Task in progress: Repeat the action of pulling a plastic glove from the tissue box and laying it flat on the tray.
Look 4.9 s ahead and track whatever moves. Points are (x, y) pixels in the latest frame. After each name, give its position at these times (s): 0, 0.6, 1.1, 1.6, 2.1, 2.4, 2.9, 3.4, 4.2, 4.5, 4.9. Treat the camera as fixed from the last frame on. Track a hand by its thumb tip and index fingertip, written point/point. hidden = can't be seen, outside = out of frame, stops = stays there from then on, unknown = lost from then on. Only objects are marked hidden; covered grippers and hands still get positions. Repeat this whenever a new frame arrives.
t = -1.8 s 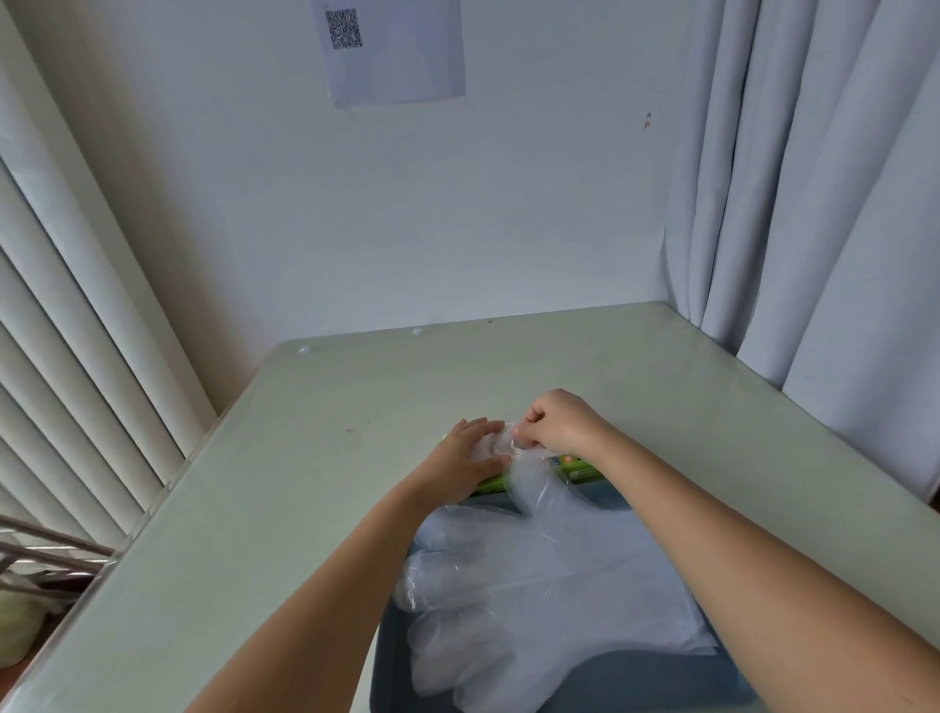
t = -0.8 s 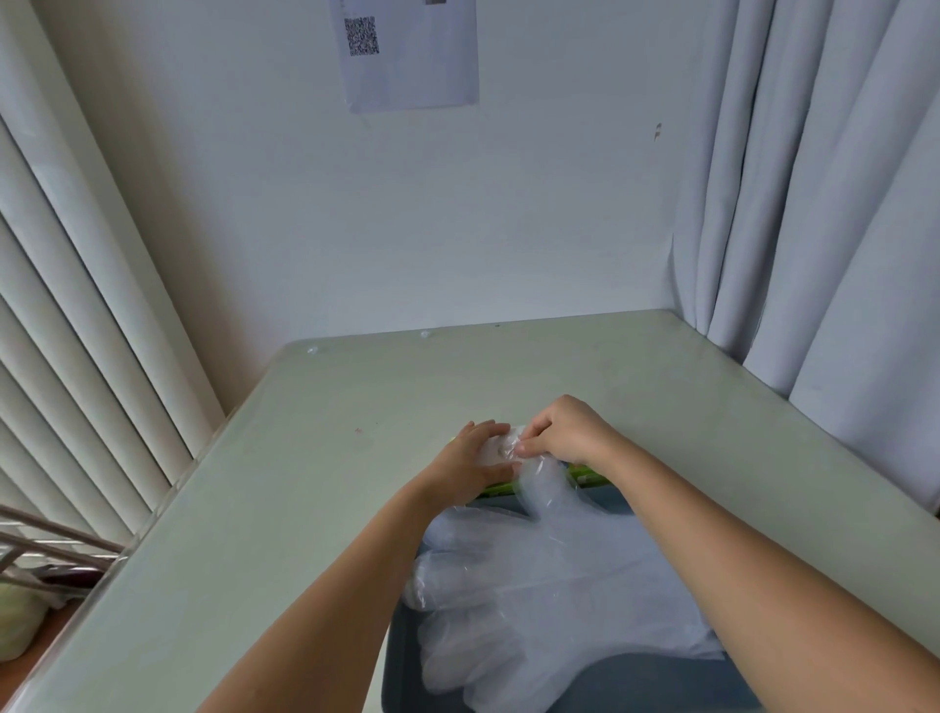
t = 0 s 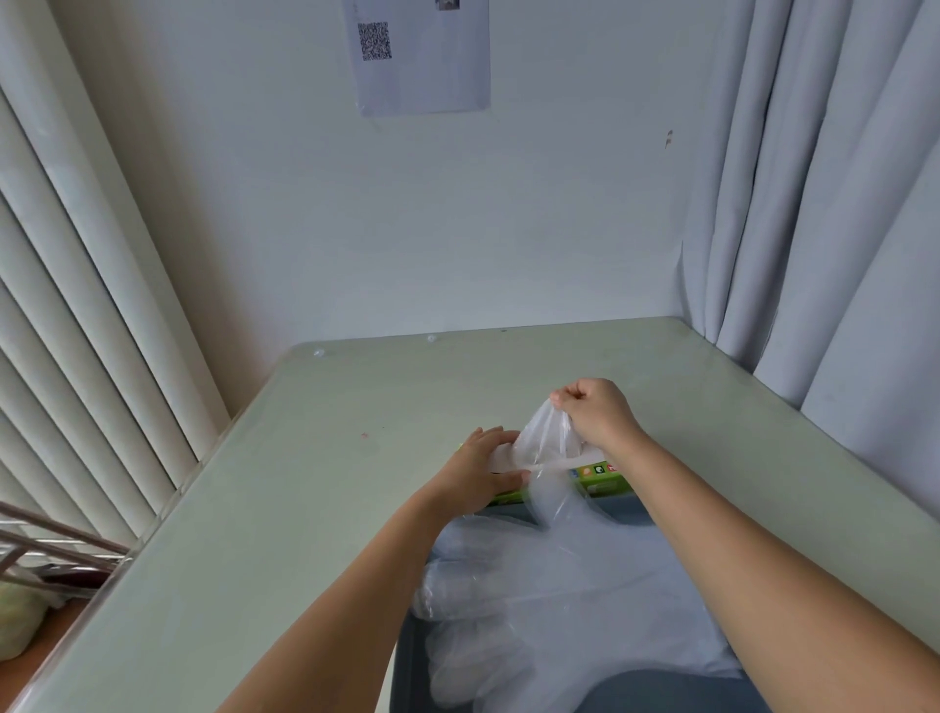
green and white glove box: (549, 476) (550, 474) (563, 466) (563, 466) (563, 466) (566, 458) (564, 459) stops
clear plastic glove: (546, 434) (554, 430) (546, 423) (568, 385) (563, 393) (564, 395) (566, 406) (593, 356) (585, 430) (563, 443) (554, 597)
left hand: (529, 473)/(526, 438) (531, 429)/(530, 434) (517, 413)/(518, 415) (576, 437)/(578, 402) (545, 419)/(544, 402) (521, 454)/(520, 447) (542, 467)/(534, 451) (518, 416)/(533, 398) (542, 403)/(528, 416) (498, 439)/(478, 421) (478, 588)/(472, 599)
right hand: (555, 392)/(559, 409) (552, 453)/(549, 406) (560, 401)/(555, 402) (559, 360)/(560, 381) (561, 355)/(548, 370) (602, 327)/(587, 355) (576, 368)/(589, 405) (601, 279)/(600, 309) (665, 400)/(662, 396) (663, 429)/(650, 429) (664, 577)/(629, 576)

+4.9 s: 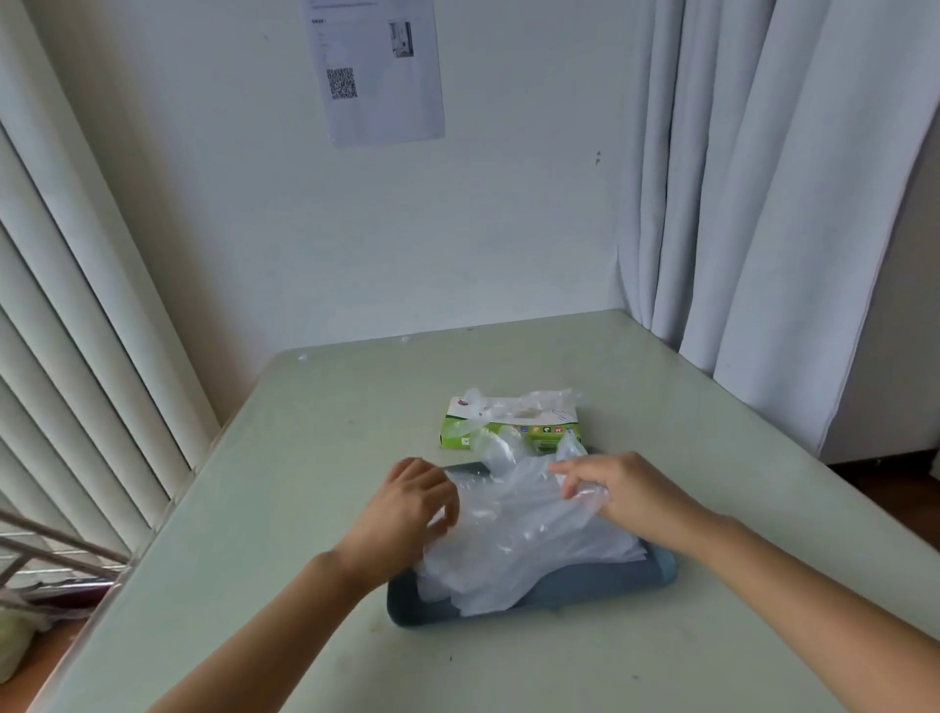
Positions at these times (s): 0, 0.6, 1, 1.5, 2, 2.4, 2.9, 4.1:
clear plastic glove: (517, 404) (517, 404) (517, 404) (517, 404) (517, 404) (516, 387) (502, 324) (511, 523)
left hand: (451, 520)/(446, 525) (557, 549)/(593, 515) (488, 544)/(478, 538) (532, 510)/(545, 463) (544, 546)/(496, 484) (540, 447)/(536, 411) (497, 388)/(513, 400) (436, 497)/(430, 464)
right hand: (594, 500)/(566, 500) (595, 512)/(577, 518) (576, 557)/(567, 528) (563, 517)/(538, 496) (576, 444)/(585, 421) (537, 364)/(530, 365) (536, 284)/(527, 286) (586, 513)/(567, 522)

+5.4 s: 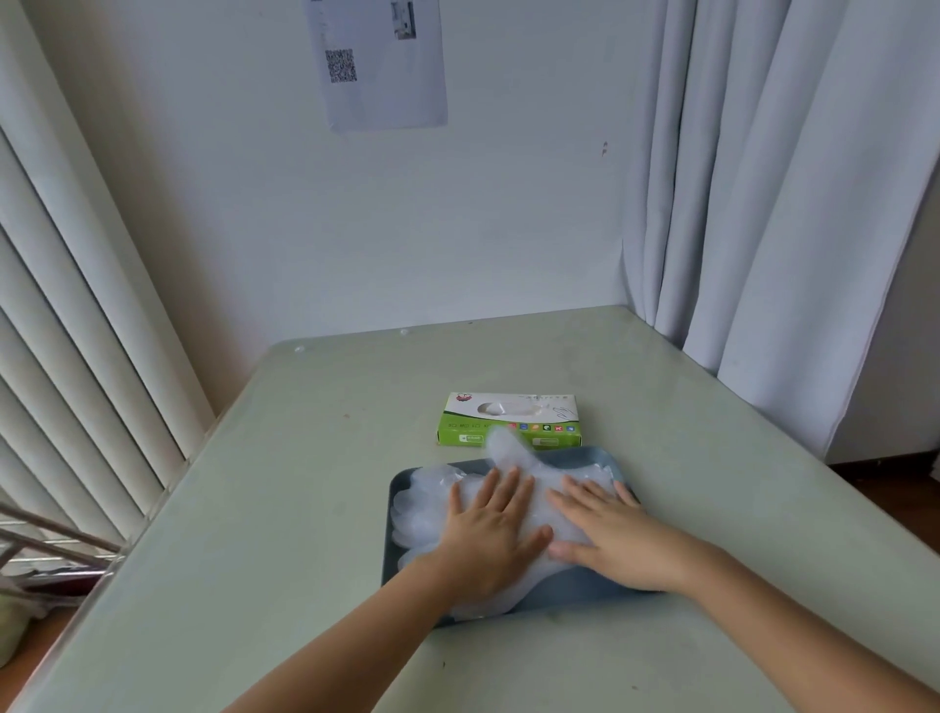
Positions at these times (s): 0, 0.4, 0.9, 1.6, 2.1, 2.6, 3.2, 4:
clear plastic glove: hidden hidden hidden (497, 409) (502, 404) (505, 405) (510, 393) (527, 401)
left hand: (555, 525)/(526, 473) (512, 536)/(482, 488) (490, 411)/(478, 383) (493, 432)/(477, 389) (495, 436)/(487, 392) (492, 437)/(482, 393) (491, 434)/(483, 393) (500, 428)/(478, 393)
right hand: (547, 539)/(548, 479) (572, 536)/(581, 504) (519, 405)/(504, 409) (512, 412)/(507, 414) (503, 392)/(506, 397) (511, 407)/(519, 405) (500, 371)/(517, 370) (535, 358)/(550, 407)

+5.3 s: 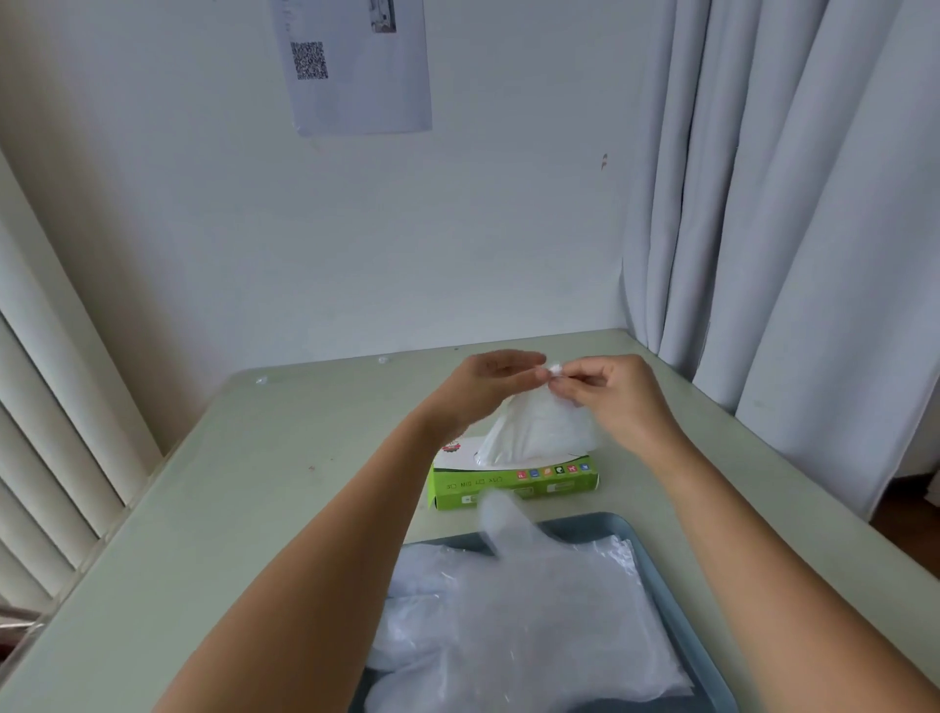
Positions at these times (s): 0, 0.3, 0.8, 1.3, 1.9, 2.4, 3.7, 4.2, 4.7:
clear plastic glove: (535, 422) (537, 427) (530, 417) (523, 414) (518, 399) (481, 385) (512, 622) (535, 611) (520, 606)
clear plastic glove: hidden hidden (595, 435) (553, 464) stops
left hand: (545, 379)/(547, 368) (539, 394)/(532, 389) (507, 375)/(508, 380) (497, 372)/(500, 380) (498, 340)/(505, 343) (516, 274)/(512, 284) (455, 609)/(462, 565) (540, 659)/(553, 594) (545, 683)/(567, 611)
right hand: (547, 385)/(548, 374) (549, 402)/(574, 398) (595, 396)/(604, 393) (526, 462)/(535, 481) (516, 494)/(509, 453) (591, 316)/(568, 338) (578, 566)/(572, 561) (583, 578)/(556, 535) (514, 566)/(545, 565)

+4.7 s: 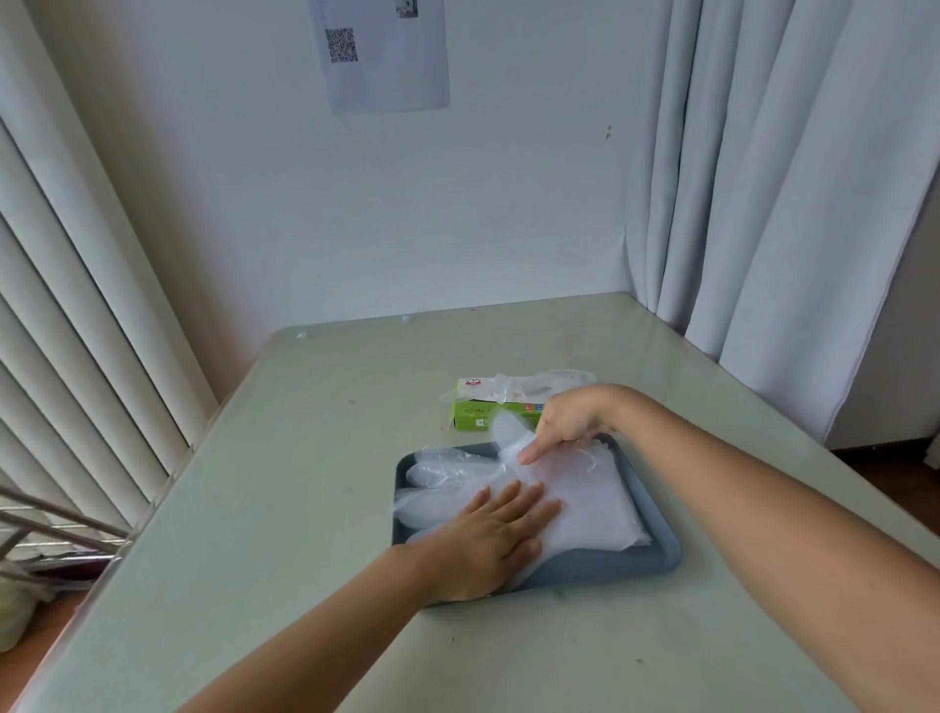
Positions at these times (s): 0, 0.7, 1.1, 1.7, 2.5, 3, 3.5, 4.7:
clear plastic glove: (521, 492) (514, 502) (521, 502) (524, 517) (515, 518) stops
clear plastic glove: (535, 385) (535, 385) (535, 385) (535, 385) (546, 355) (536, 329) (563, 336) (529, 446)
left hand: (538, 537)/(557, 493) (544, 549)/(509, 465) (528, 520)/(490, 466) (522, 476)/(501, 422) (499, 404)/(467, 367) (517, 422)/(497, 395) (459, 275)/(555, 359) (472, 437)/(458, 417)
right hand: (517, 462)/(542, 464) (511, 482)/(493, 457) (552, 522)/(557, 455) (554, 491)/(576, 469) (568, 335)/(578, 328) (566, 270)/(582, 261) (578, 240)/(576, 229) (573, 470)/(579, 475)

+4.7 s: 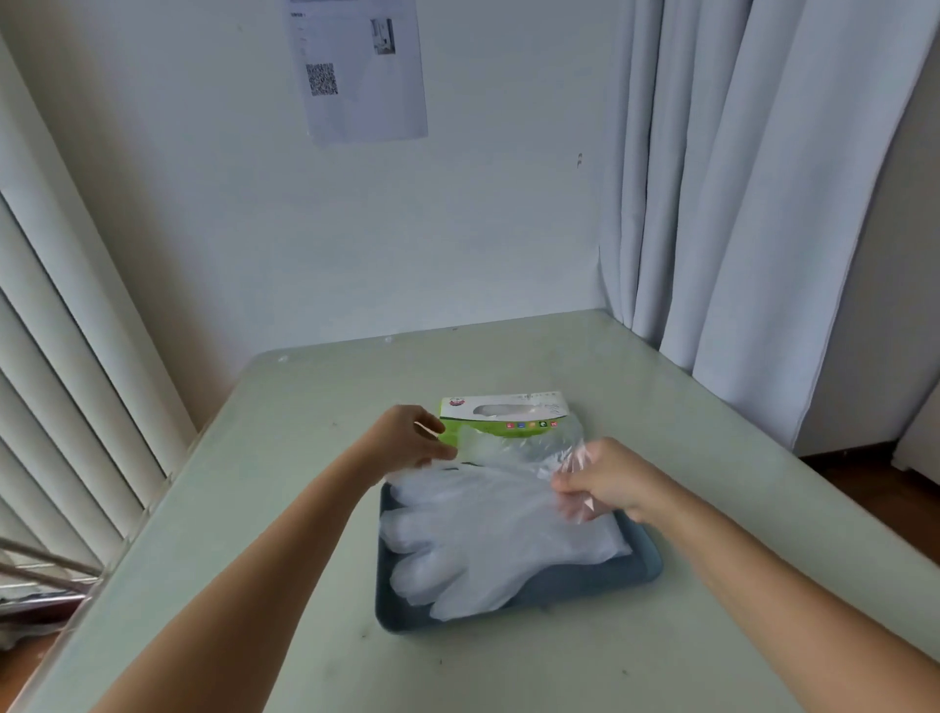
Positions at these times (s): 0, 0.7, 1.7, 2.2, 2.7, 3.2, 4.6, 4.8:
clear plastic glove: (511, 463) (511, 498) (502, 517) (499, 519) (509, 521) stops
left hand: (456, 456)/(442, 436) (530, 530)/(527, 481) (524, 542)/(487, 482) (512, 557)/(455, 494) (467, 425)/(453, 399) (496, 424)/(465, 398) (503, 431)/(476, 393) (504, 429)/(475, 392)
right hand: (555, 486)/(561, 490) (554, 510)/(563, 511) (512, 508)/(518, 465) (522, 514)/(539, 464) (552, 395)/(528, 400) (501, 424)/(491, 420) (502, 401)/(503, 396) (494, 412)/(497, 417)

